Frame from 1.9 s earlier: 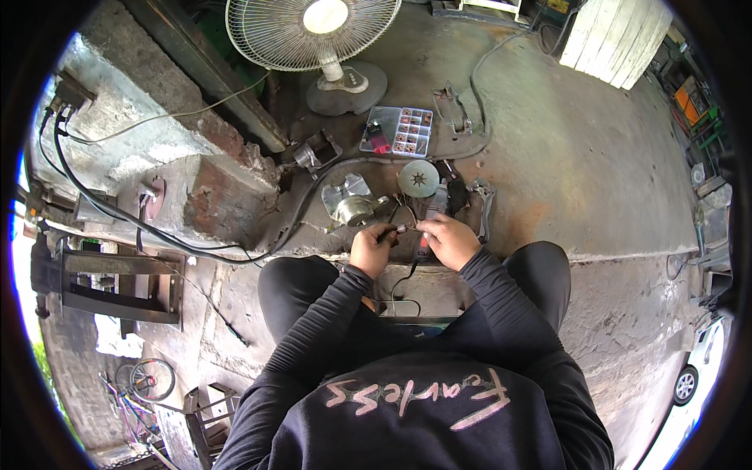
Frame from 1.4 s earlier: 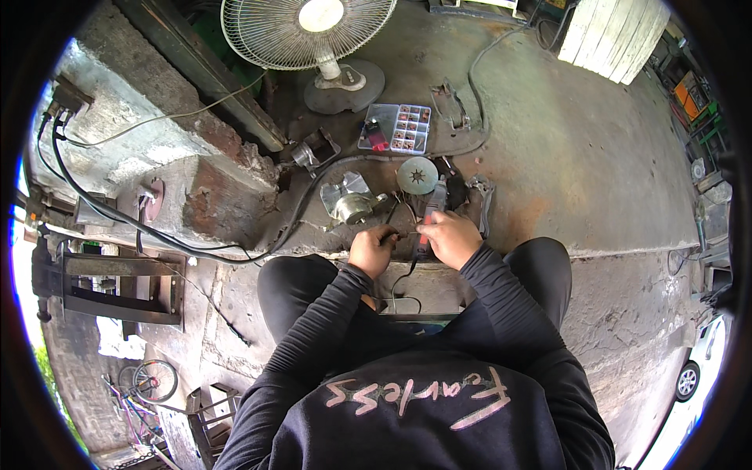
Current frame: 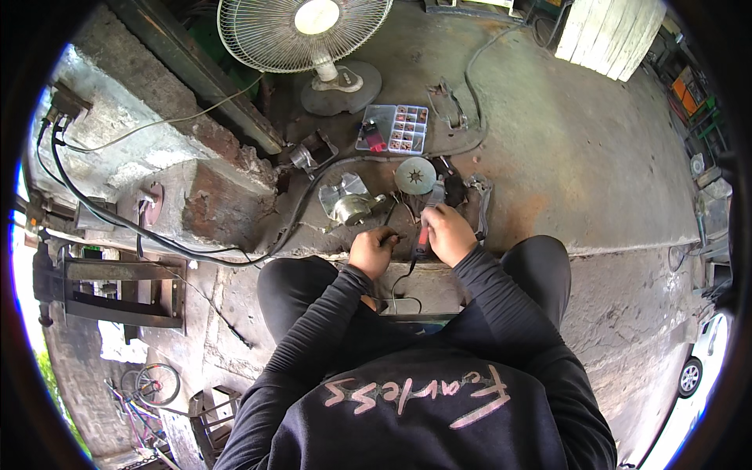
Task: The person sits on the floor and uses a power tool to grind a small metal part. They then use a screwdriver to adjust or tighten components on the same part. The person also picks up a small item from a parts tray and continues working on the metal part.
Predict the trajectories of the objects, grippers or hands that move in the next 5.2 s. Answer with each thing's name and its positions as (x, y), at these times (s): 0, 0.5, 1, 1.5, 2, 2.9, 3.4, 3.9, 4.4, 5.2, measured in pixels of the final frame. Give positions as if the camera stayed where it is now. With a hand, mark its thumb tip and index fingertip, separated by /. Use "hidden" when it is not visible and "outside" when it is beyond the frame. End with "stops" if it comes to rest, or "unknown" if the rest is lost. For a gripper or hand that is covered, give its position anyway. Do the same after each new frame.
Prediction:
black rotary tool handpiece: (390, 240) (393, 242) (396, 245) (396, 244) (397, 246) (391, 242) (392, 243) (392, 246) (388, 254) (393, 326)
small worn grinding bit: (402, 237) hidden hidden hidden hidden (414, 233) (409, 236) (409, 240) (408, 247) (425, 327)
left hand: (393, 238)/(394, 236) (399, 243)/(399, 238) (399, 245)/(396, 242) (401, 245)/(397, 242) (402, 246)/(398, 242) (397, 243)/(393, 240) (399, 243)/(394, 240) (398, 244)/(395, 242) (402, 251)/(404, 251) (412, 321)/(413, 329)
right hand: (432, 227)/(425, 217) (410, 232)/(411, 225) (408, 248)/(406, 237) (413, 247)/(413, 233) (411, 251)/(409, 232) (412, 242)/(411, 229) (410, 242)/(409, 233) (407, 243)/(407, 234) (408, 264)/(405, 237) (418, 336)/(415, 319)

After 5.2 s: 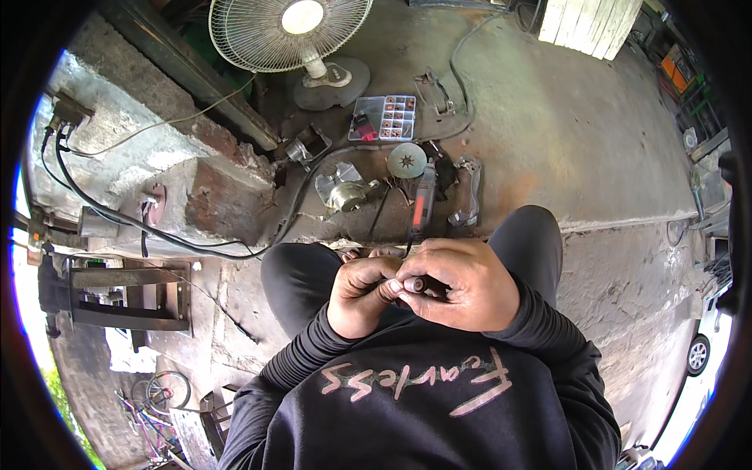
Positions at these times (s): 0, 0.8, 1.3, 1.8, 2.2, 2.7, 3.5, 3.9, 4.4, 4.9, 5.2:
black rotary tool handpiece: (387, 289) (362, 266) (377, 189) (402, 191) (422, 221) (428, 231) (429, 233) (427, 228) stops
small worn grinding bit: (416, 284) (546, 263) (454, 176) (449, 151) (421, 137) (389, 123) hidden hidden hidden hidden hidden
left hand: (404, 282)/(406, 292) (363, 261)/(371, 269) (375, 192)/(380, 196) (399, 190)/(404, 192) (428, 224)/(428, 223) (431, 235)/(431, 233) (431, 238)/(432, 235) (431, 231)/(432, 228) stops
right hand: (410, 294)/(405, 277) (507, 268)/(518, 244) (450, 185)/(449, 176) (444, 158)/(448, 154) (418, 142)/(422, 138) (385, 126)/(388, 122) (415, 117)/(417, 114) (412, 123)/(414, 121) (411, 117)/(410, 114) (429, 115)/(431, 109) (427, 119)/(426, 111)

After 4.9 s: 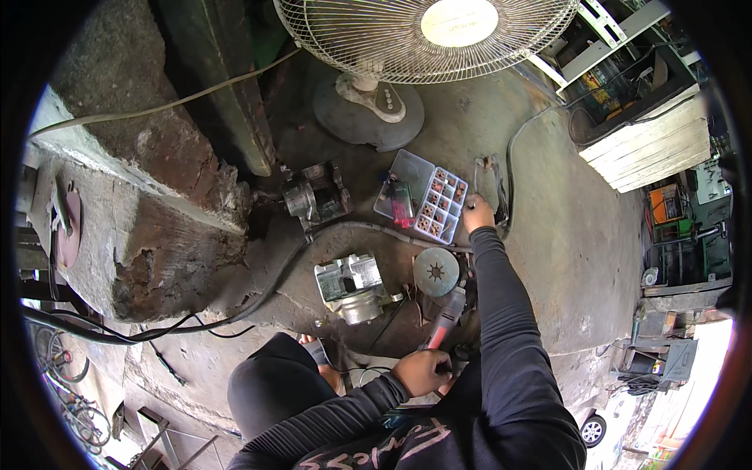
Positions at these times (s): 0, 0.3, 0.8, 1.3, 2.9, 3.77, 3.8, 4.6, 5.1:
right hand: (465, 205)/(468, 197) (461, 207)/(461, 196) (457, 208)/(453, 200) (451, 199)/(455, 180) (451, 185)/(451, 183) (452, 207)/(452, 203) (450, 208)/(450, 203) (446, 214)/(446, 206) (433, 209)/(433, 204)

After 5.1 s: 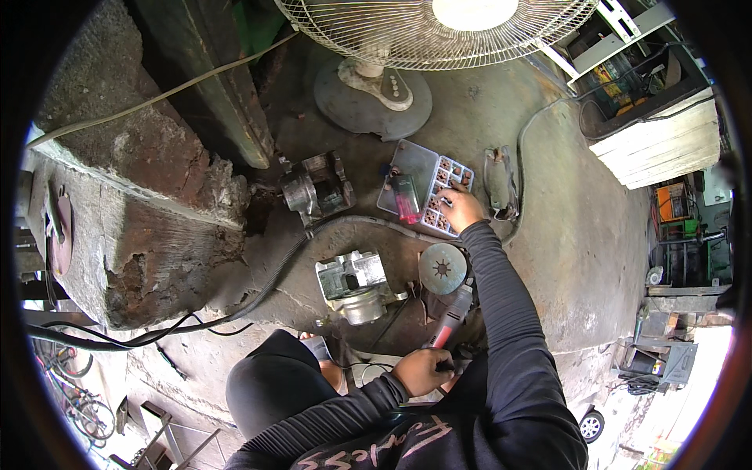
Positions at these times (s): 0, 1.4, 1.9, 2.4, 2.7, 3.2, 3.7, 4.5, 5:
red-handled screwdriver: hidden hidden (486, 264) (494, 374) (494, 401) hidden hidden hidden (488, 376)
black rotary tool handpiece: (444, 365) (445, 366) (443, 337) (454, 344) (465, 370) (457, 397) (442, 406) (434, 397) (435, 395)
small pink grinding bit: hidden hidden (469, 230) (486, 339) (487, 367) (477, 388) (457, 400) (456, 396) (454, 389)
left hand: (451, 376)/(448, 368) (451, 375)/(449, 369) (455, 347)/(451, 344) (453, 349)/(452, 350) (470, 372)/(463, 374) (466, 394)/(463, 398) (450, 402)/(449, 407) (455, 395)/(443, 396) (456, 394)/(443, 392)
right hand: (440, 202)/(440, 196) (449, 226)/(443, 221) (471, 236)/(473, 233) (491, 345)/(493, 331) (492, 370)/(490, 359) (470, 404)/(488, 388) (455, 413)/(467, 399) (473, 401)/(472, 393) (484, 379)/(476, 371)

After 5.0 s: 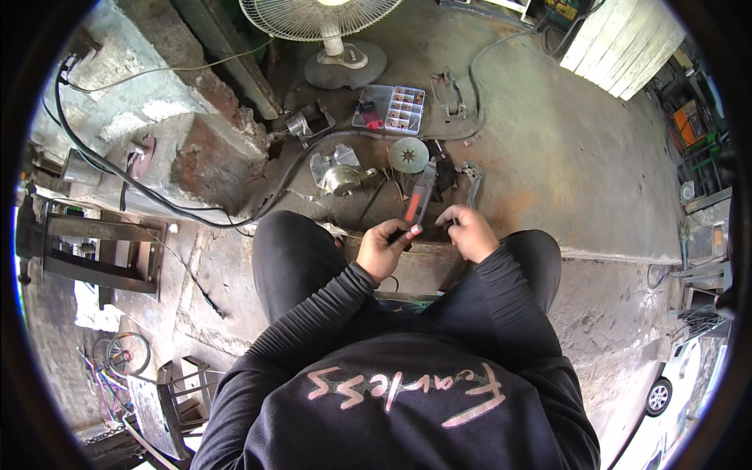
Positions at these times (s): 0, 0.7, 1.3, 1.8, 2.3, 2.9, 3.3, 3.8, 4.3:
left hand: (416, 231)/(409, 239) (423, 238)/(418, 241) (425, 242)/(421, 243) stops
right hand: (451, 225)/(441, 218) (468, 238)/(452, 223) (467, 240)/(448, 227) (468, 240)/(447, 228) (472, 239)/(448, 224) (467, 240)/(461, 225) stops

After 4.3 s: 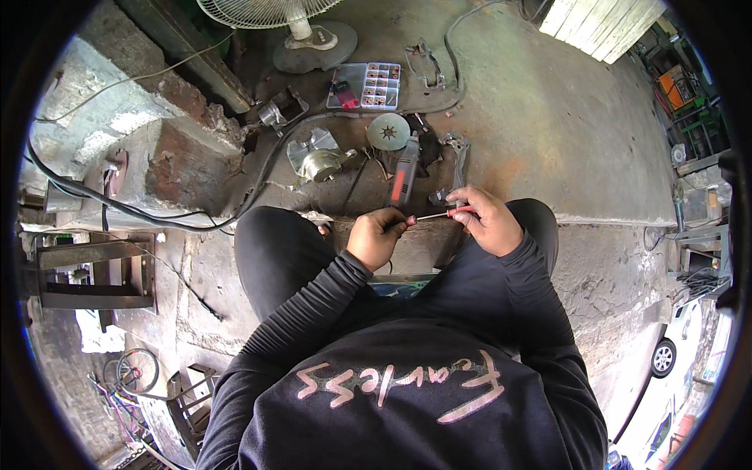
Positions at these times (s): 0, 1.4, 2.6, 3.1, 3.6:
red-handled screwdriver: (449, 213) (451, 216) (427, 229) (419, 228) hidden
right hand: (458, 216)/(450, 198) (455, 215)/(456, 205) (438, 227)/(432, 222) (430, 226)/(424, 222) (430, 228)/(425, 221)

